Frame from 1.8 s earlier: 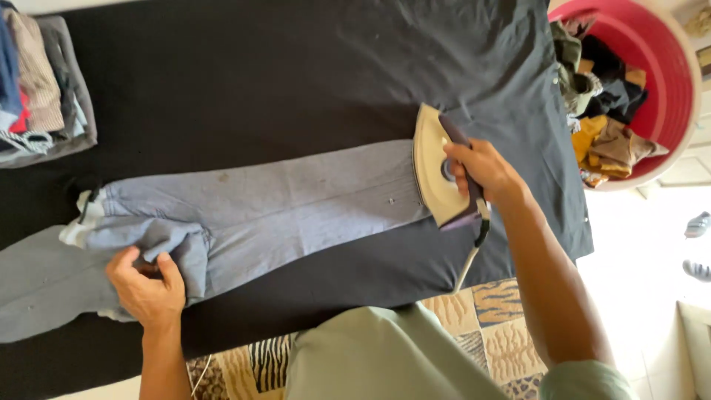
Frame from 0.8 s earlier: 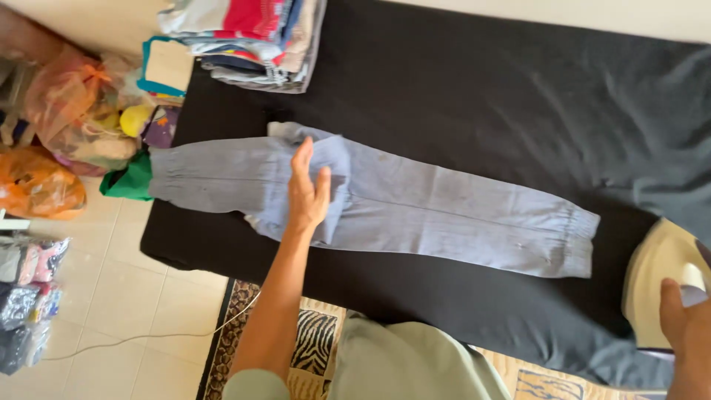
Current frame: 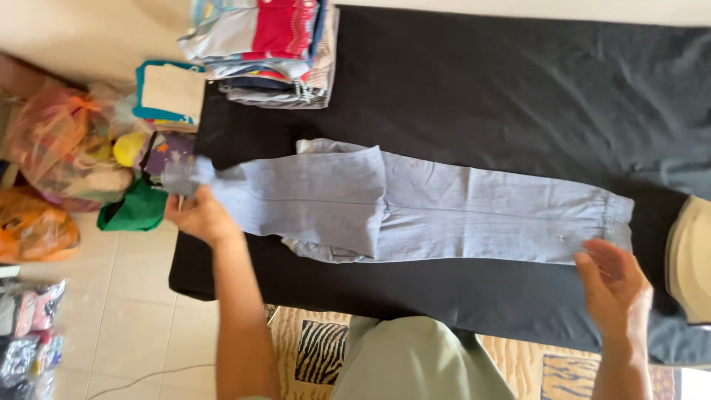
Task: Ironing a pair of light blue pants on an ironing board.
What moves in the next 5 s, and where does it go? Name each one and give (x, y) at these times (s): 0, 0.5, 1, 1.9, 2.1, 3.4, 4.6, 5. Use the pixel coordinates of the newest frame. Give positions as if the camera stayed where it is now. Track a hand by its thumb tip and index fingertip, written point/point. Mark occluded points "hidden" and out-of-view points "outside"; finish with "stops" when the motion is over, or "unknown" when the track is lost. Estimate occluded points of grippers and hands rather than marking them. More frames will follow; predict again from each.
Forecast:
cream and purple iron: (691, 261) (691, 261) (691, 261) (691, 261) (691, 261) (691, 261) outside outside
light blue pants: (400, 209) (447, 213) (444, 198) (450, 203) (445, 204) (488, 200) (497, 195) (497, 195)
left hand: (208, 185)/(185, 190) (576, 285)/(586, 247) (362, 172)/(337, 139) (328, 160)/(328, 123) (321, 160)/(316, 141) (353, 210)/(338, 197) (421, 215)/(409, 193) (397, 190)/(374, 160)
right hand: (584, 256)/(596, 244) (655, 209)/(610, 207) (604, 206)/(595, 204) (596, 210)/(601, 185) (608, 207)/(607, 189) outside outside outside

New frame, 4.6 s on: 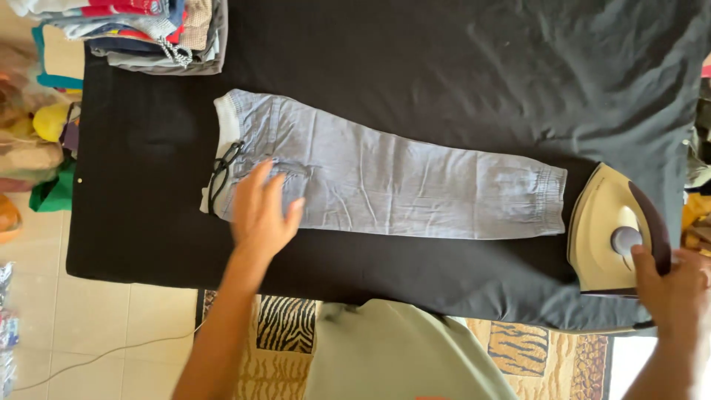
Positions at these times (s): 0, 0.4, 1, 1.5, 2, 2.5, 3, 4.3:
cream and purple iron: (618, 236) (633, 260) (343, 173) (319, 155) (320, 151) (286, 128) (269, 126) (278, 125)
left hand: (300, 198)/(282, 175) (290, 170)/(262, 138) (280, 163)/(237, 135) (279, 160)/(242, 122) (303, 146)/(288, 102) (291, 115)/(282, 116) (281, 107)/(277, 104) (265, 92)/(261, 89)
right hand: (633, 251)/(666, 252) (661, 283)/(669, 268) (356, 172)/(374, 177) (337, 153)/(353, 166) (339, 160)/(356, 172) (309, 135)/(326, 145) (290, 131)/(306, 141) (302, 136)/(320, 143)

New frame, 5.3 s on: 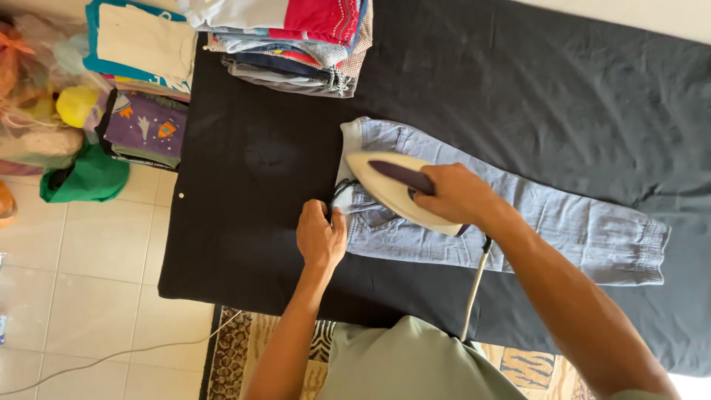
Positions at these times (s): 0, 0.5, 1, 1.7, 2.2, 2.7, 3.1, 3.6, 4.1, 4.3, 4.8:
cream and purple iron: (405, 191) (421, 196) (405, 219) (390, 200) (392, 225) (422, 211) (401, 207) (395, 244) (379, 266) (378, 262) (371, 214)
light blue pants: (500, 211) (504, 219) (495, 217) (493, 217) (492, 217) (493, 219) (494, 215) (491, 220) (492, 226) (493, 230) (498, 236)
left hand: (338, 207)/(326, 212) (337, 203)/(324, 205) (354, 134)/(340, 139) (355, 132)/(342, 139) (355, 133)/(340, 139) (355, 136)/(341, 141) (335, 169)/(324, 167) (336, 220)/(325, 215) (336, 220)/(324, 215) (336, 220)/(324, 214) (310, 224)/(309, 223)
right hand: (418, 193)/(423, 185) (429, 194)/(432, 186) (406, 204)/(416, 225) (386, 196)/(399, 220) (390, 218)/(403, 234) (425, 197)/(430, 218) (402, 193)/(415, 209) (395, 252)/(405, 264) (379, 262)/(381, 283) (383, 254)/(380, 288) (372, 193)/(376, 217)

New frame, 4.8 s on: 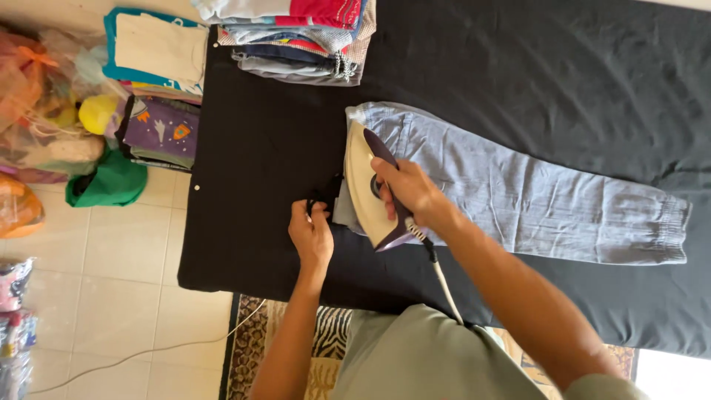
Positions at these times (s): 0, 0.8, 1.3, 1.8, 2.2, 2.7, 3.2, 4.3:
cream and purple iron: (377, 186) (370, 203) (462, 209) (463, 201) (452, 205) (429, 221) (520, 215) (665, 231)
left hand: (318, 203)/(317, 203) (300, 205)/(302, 205) (352, 186)/(322, 160) (421, 185)/(425, 151) (416, 180)/(419, 151) (409, 170)/(414, 150) (449, 187)/(442, 147) (464, 188)/(462, 154)
right hand: (377, 164)/(382, 189) (358, 175)/(370, 200) (472, 202)/(462, 218) (473, 194)/(468, 218) (467, 201)/(456, 223) (446, 219)/(428, 233) (534, 195)/(526, 221) (676, 217)/(663, 240)

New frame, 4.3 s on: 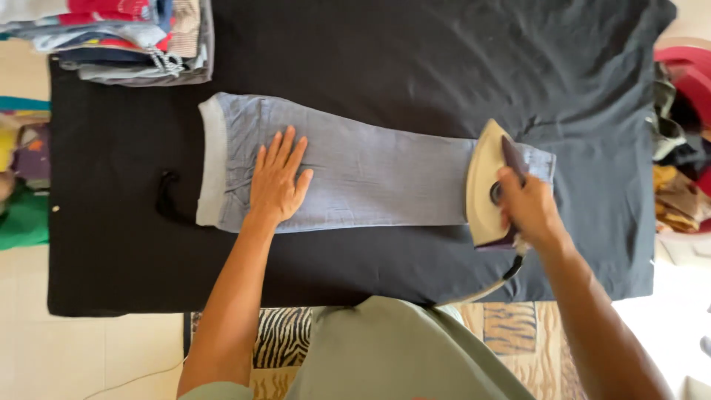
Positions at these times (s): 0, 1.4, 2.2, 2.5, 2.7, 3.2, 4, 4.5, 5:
cream and purple iron: (495, 187) (384, 190) (351, 210) (358, 201) (378, 160) (347, 145) (413, 143) (487, 125) (420, 194)
left hand: (311, 174)/(302, 141) (298, 177)/(283, 146) (291, 178)/(275, 147) stops
right hand: (499, 172)/(498, 197) (375, 210)/(398, 192) (343, 236)/(362, 215) (346, 207)/(368, 191) (361, 161)/(388, 149) (326, 133)/(355, 124) (403, 142)/(429, 132) (475, 122)/(502, 116) (418, 189)/(440, 182)

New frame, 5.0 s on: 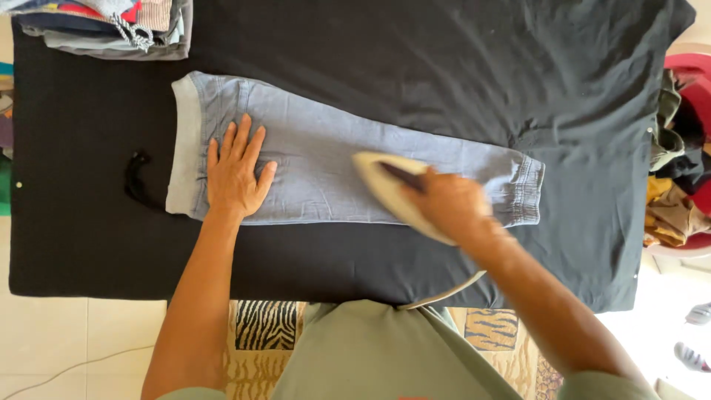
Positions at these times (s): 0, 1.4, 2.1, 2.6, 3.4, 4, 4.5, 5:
cream and purple iron: (409, 194) (489, 200) (528, 208) (524, 200) (521, 267) (423, 237) (582, 262) (579, 239)
left hand: (272, 164)/(259, 129) (271, 163)/(259, 129) (271, 166)/(260, 132) (271, 165)/(258, 131) (270, 161)/(258, 127) (264, 162)/(253, 126) (334, 162)/(328, 130) (478, 217)/(480, 211)
right hand: (406, 189)/(431, 183) (504, 189)/(497, 211) (555, 196)/(537, 209) (538, 190)/(531, 209) (537, 266)/(523, 276) (426, 228)/(434, 256) (594, 259)/(586, 268) (590, 221)/(586, 235)

